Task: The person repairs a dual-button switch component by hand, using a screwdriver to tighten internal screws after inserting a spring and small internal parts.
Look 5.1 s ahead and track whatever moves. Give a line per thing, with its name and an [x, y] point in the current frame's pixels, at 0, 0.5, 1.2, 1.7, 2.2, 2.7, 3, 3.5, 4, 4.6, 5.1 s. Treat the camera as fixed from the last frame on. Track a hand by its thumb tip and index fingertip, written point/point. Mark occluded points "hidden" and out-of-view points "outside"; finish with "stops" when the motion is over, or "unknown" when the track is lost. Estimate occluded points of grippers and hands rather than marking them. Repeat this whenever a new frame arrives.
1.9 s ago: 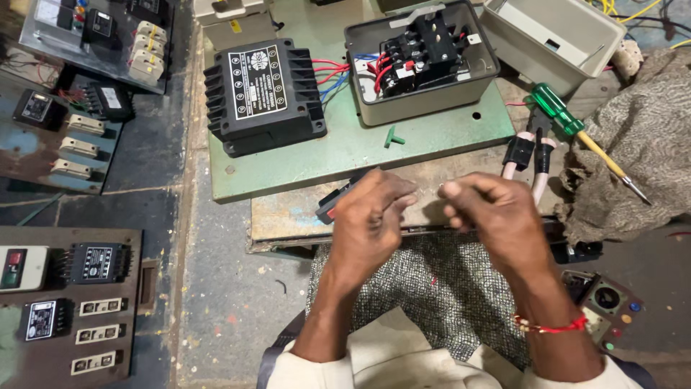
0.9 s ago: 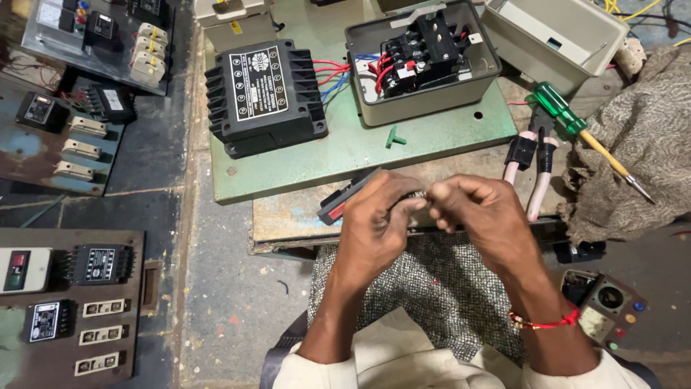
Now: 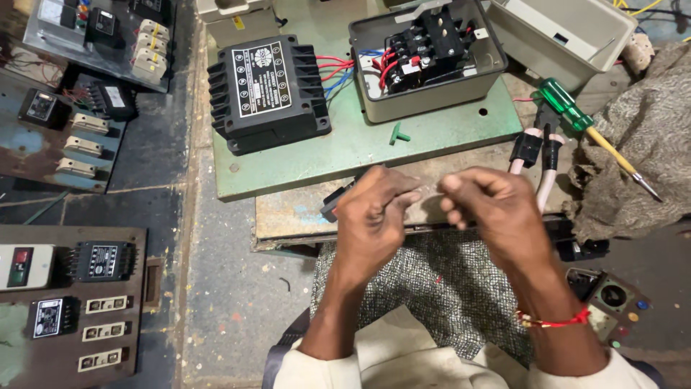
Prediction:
black dual-button switch housing: [345, 199] [345, 199] [345, 199] [358, 192] [363, 202] [361, 200] [358, 200] [361, 197] [362, 197] [358, 205] [350, 201]
small metal coil spring: [430, 189] [415, 194] [429, 194] [421, 194] [408, 183] [401, 179] [397, 179] [397, 177] [398, 178] [392, 181] [376, 174]
left hand: [400, 198]/[414, 186] [408, 198]/[423, 185] [386, 200]/[392, 174] [361, 212]/[346, 185] [388, 214]/[375, 203] [393, 212]/[385, 179] [396, 210]/[387, 176] [398, 212]/[383, 176] [398, 210]/[384, 176] [392, 207]/[391, 183] [378, 200]/[373, 178]
right hand: [453, 182]/[441, 188] [439, 186]/[426, 197] [449, 189]/[438, 188] [438, 192]/[428, 185] [420, 190]/[413, 174] [406, 187]/[403, 166] [402, 188]/[397, 166] [402, 185]/[398, 164] [402, 187]/[402, 166] [394, 189]/[394, 164] [399, 151]/[401, 123]

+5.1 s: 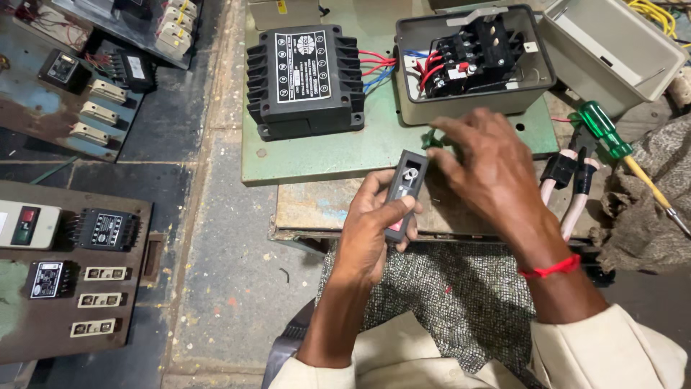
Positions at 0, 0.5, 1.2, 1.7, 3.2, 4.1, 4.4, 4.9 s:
black dual-button switch housing: [404, 194] [405, 196] [406, 193] [410, 191] [421, 185] [420, 195] stops
green T-shaped push button: [431, 138] [451, 132] [442, 167] [437, 167] [432, 167] [430, 177] [427, 179] [421, 176]
left hand: [410, 200]/[406, 178] [405, 187]/[407, 175] [405, 182]/[407, 163] [413, 184]/[407, 160] [430, 201]/[419, 152] [429, 189]/[426, 161] [423, 186]/[425, 171] [425, 197]/[413, 169]
right hand: [436, 154]/[441, 127] [460, 135]/[458, 128] [445, 179]/[445, 155] [435, 179]/[437, 156] [427, 177]/[442, 163] [432, 180]/[432, 152] [434, 181]/[433, 161] [433, 182]/[435, 168]

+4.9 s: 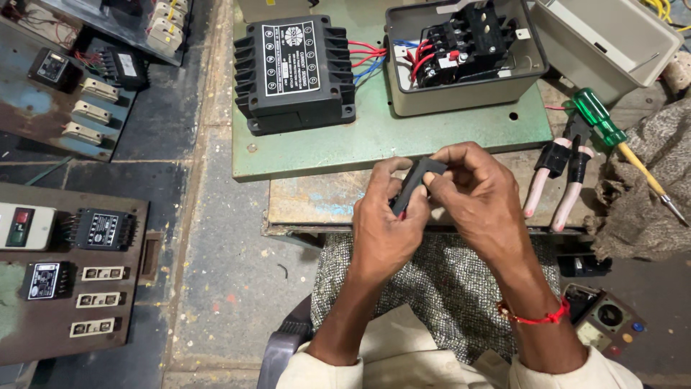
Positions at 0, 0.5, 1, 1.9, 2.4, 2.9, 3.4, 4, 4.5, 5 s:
black dual-button switch housing: [413, 186] [416, 184] [427, 190] [422, 194] [416, 190] [376, 190] [360, 186] [365, 187] [368, 189] [376, 190]
green T-shaped push button: [417, 171] [410, 168] [433, 176] [439, 187] [434, 184] [383, 176] [364, 168] [369, 167] [372, 168] [382, 171]
small white plastic cap: hidden hidden hidden hidden hidden [404, 180] [404, 180] [398, 175] [392, 171] [388, 173]
left hand: [420, 192]/[407, 164] [426, 188]/[401, 165] [433, 202]/[416, 176] [436, 206]/[427, 186] [433, 203]/[420, 182] [391, 190]/[379, 173] [373, 180]/[361, 172] [374, 179]/[365, 173] [372, 175]/[370, 171] [385, 181]/[378, 174]
right hand: [429, 176]/[430, 163] [437, 190]/[428, 183] [457, 176]/[440, 175] [453, 181]/[428, 168] [447, 184]/[434, 167] [488, 167]/[478, 154] [458, 192]/[458, 182] [407, 189]/[403, 178] [396, 181]/[393, 160] [392, 184]/[389, 163]

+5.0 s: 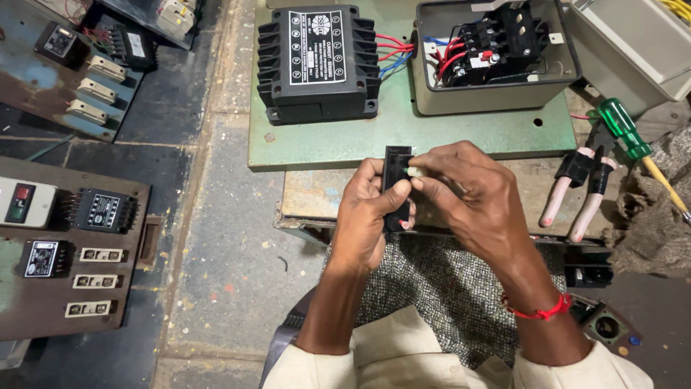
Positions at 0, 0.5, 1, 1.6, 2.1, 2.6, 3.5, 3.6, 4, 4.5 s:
black dual-button switch housing: [397, 188] [398, 188] [402, 188] [405, 187] [415, 192] stops
green T-shaped push button: [405, 170] [411, 172] [418, 174] [425, 175] stops
small white plastic cap: [413, 172] [412, 173] [427, 174] [433, 177] [434, 179] [434, 179] [445, 177] stops
left hand: [407, 180]/[400, 172] [408, 182]/[401, 174] [425, 188]/[407, 177] [427, 187]/[413, 175] [423, 183]/[421, 178] [414, 178]/[425, 181] [421, 183]/[424, 180] stops
right hand: [417, 183]/[416, 161] [422, 184]/[416, 162] [429, 185]/[430, 167] [431, 186]/[434, 169] [434, 188]/[435, 166] [431, 187]/[441, 170] [446, 185]/[445, 165] [450, 182]/[445, 165] stops

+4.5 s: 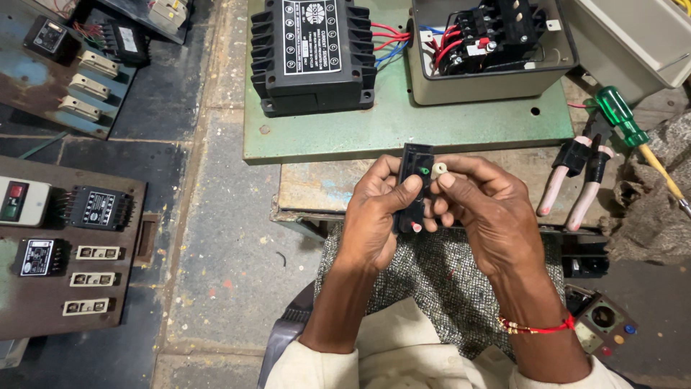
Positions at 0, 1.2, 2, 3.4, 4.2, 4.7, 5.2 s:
black dual-button switch housing: [413, 188] [412, 188] [412, 190] [415, 198] [394, 188] [398, 193] [404, 191]
small white plastic cap: [439, 170] [435, 173] [433, 179] [433, 182] [412, 173] [417, 177] [419, 180]
tiny metal screw: hidden hidden hidden hidden [440, 183] [442, 182] [424, 182]
left hand: [417, 176]/[418, 173] [426, 180]/[412, 174] [427, 185]/[413, 181] [423, 177]/[421, 185] [399, 169]/[397, 176] [403, 173]/[400, 177] [412, 175]/[407, 181]
right hand: [448, 177]/[439, 162] [442, 183]/[445, 170] [440, 189]/[440, 167] [434, 193]/[436, 170] [505, 170]/[500, 162] [448, 193]/[450, 179] [432, 189]/[434, 177]

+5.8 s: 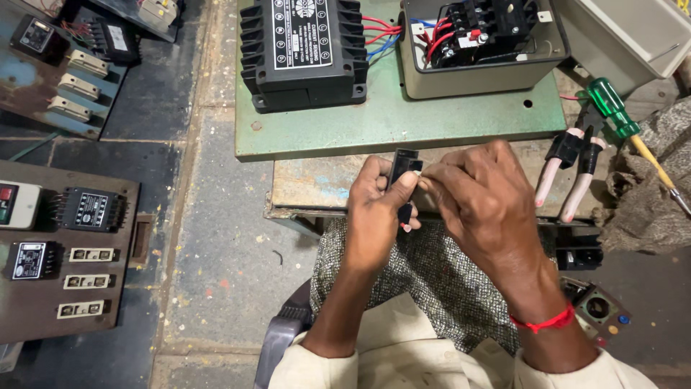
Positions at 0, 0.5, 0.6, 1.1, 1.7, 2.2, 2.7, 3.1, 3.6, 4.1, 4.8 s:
black dual-button switch housing: [404, 188] [403, 189] [403, 189] [405, 188] [405, 189] [405, 191] [413, 190] [429, 184] [481, 169] [471, 167] [471, 169]
small white plastic cap: [417, 175] [418, 174] [418, 173] [419, 172] hidden hidden [424, 174] [450, 169] [505, 149] [496, 147] [486, 143]
green-handled screwdriver: [636, 139] [636, 139] [636, 139] [636, 139] [636, 139] [636, 139] [636, 139] [636, 139] [635, 146] [680, 109] [636, 100]
left hand: [413, 171]/[408, 176] [410, 170]/[407, 175] [411, 170]/[408, 175] [412, 169]/[409, 175] [412, 169]/[407, 175] [413, 170]/[409, 176] [419, 172]/[413, 177] [438, 161]/[430, 169] [493, 138]/[480, 153] [483, 137]/[470, 152] [482, 135]/[471, 150]
right hand: [430, 182]/[433, 171] [424, 184]/[425, 168] [424, 185]/[426, 169] [427, 181]/[432, 170] [424, 183]/[430, 170] [430, 183]/[430, 169] [436, 179]/[436, 164] [486, 160]/[488, 146] [644, 156]/[643, 160] [658, 114]/[646, 109] [589, 109]/[584, 101]

